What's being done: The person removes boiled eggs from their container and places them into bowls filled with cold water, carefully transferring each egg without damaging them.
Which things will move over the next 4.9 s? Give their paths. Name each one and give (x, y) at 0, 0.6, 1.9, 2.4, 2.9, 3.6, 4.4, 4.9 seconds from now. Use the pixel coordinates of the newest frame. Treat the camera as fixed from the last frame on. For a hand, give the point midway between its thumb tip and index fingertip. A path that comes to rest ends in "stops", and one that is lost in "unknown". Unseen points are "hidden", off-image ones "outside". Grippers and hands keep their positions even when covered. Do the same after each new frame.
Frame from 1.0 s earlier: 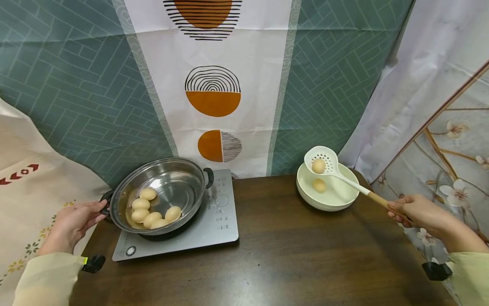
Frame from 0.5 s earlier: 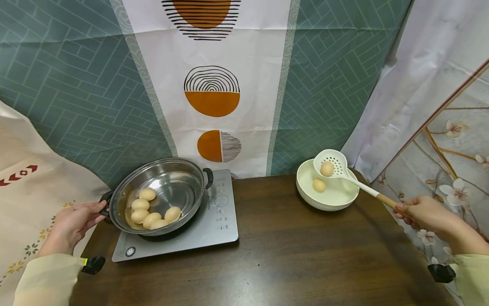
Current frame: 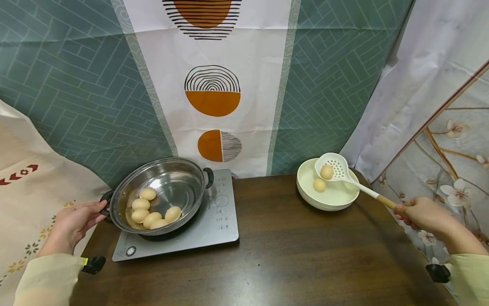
white slotted spoon with wooden handle: (356, 184) (349, 185) (356, 180) (354, 178) (352, 177) (341, 169) (274, 157) (231, 158)
light brown egg: (327, 172) (319, 173) (324, 171) (320, 171) (310, 187) stops
right hand: (393, 214) (385, 213) (393, 208) (393, 207) (391, 205) (380, 199) (316, 181) (273, 179)

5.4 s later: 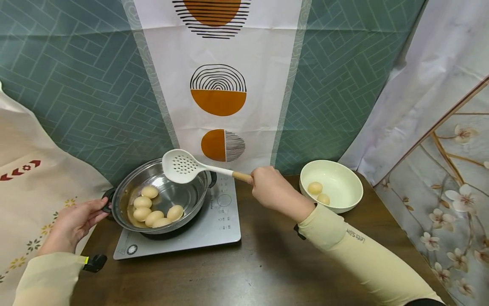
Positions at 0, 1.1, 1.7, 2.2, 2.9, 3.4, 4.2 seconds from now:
white slotted spoon with wooden handle: (206, 167) (194, 189) (193, 193) (191, 199) (190, 199) (191, 196) (202, 186)
light brown egg: (175, 212) (175, 212) (170, 212) (172, 219) (158, 211) (158, 203) (183, 183)
right hand: (249, 186) (236, 198) (236, 196) (232, 194) (234, 199) (234, 200) (244, 195)

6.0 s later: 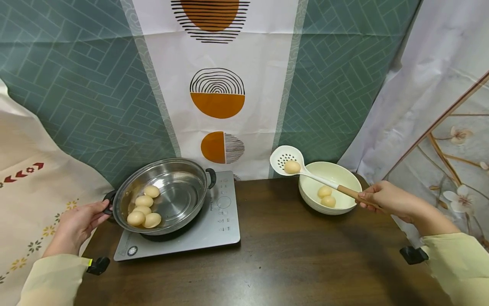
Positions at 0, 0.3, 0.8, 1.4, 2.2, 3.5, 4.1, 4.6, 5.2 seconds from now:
white slotted spoon with wooden handle: (315, 177) (336, 179) (350, 183) (361, 187) (364, 188) (353, 182) (334, 176) (287, 167) (234, 166)
light brown egg: (292, 167) (312, 167) (329, 173) (334, 176) (335, 179) (308, 183) stops
right hand: (355, 200) (374, 205) (389, 211) (400, 216) (404, 217) (392, 211) (373, 203) (330, 190) (278, 183)

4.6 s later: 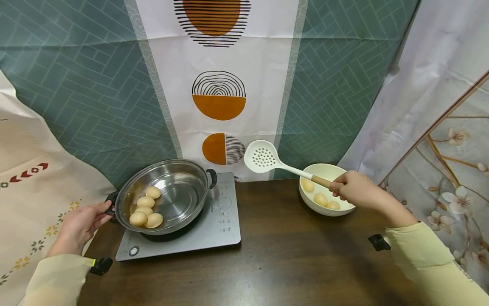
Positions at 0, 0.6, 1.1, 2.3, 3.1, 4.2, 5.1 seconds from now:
white slotted spoon with wooden handle: (287, 167) (235, 167) (205, 180) (187, 200) (192, 200) (188, 204) (198, 190)
light brown egg: (154, 220) (154, 220) (154, 220) (154, 220) (162, 223) (161, 220) (170, 196)
right hand: (330, 191) (278, 184) (248, 192) (232, 205) (238, 196) (234, 201) (241, 197)

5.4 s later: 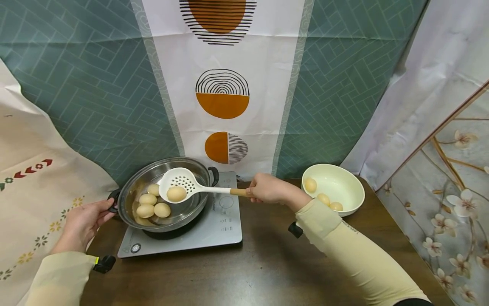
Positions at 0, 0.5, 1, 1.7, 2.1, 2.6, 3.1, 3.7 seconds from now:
white slotted spoon with wooden handle: (204, 189) (207, 189) (213, 185) (249, 179) (272, 177) (310, 175) (334, 178) (351, 190)
light brown egg: (176, 194) (179, 192) (185, 189) (220, 176) (244, 172) (281, 166) (306, 166) (323, 177)
right hand: (246, 197) (249, 197) (256, 196) (291, 196) (313, 199) (349, 202) (372, 208) (390, 221)

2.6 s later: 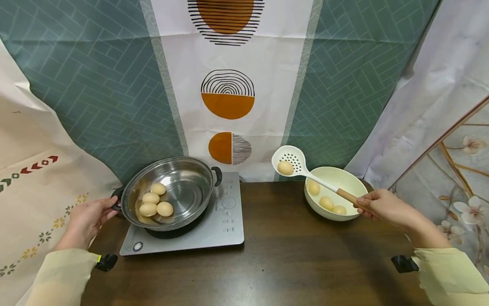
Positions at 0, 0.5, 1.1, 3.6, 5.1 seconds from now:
white slotted spoon with wooden handle: (315, 178) (338, 181) (356, 194) hidden (348, 182)
light brown egg: (285, 167) (310, 168) (327, 180) (326, 196) (326, 196)
right hand: (354, 206) (377, 212) (395, 225) unknown

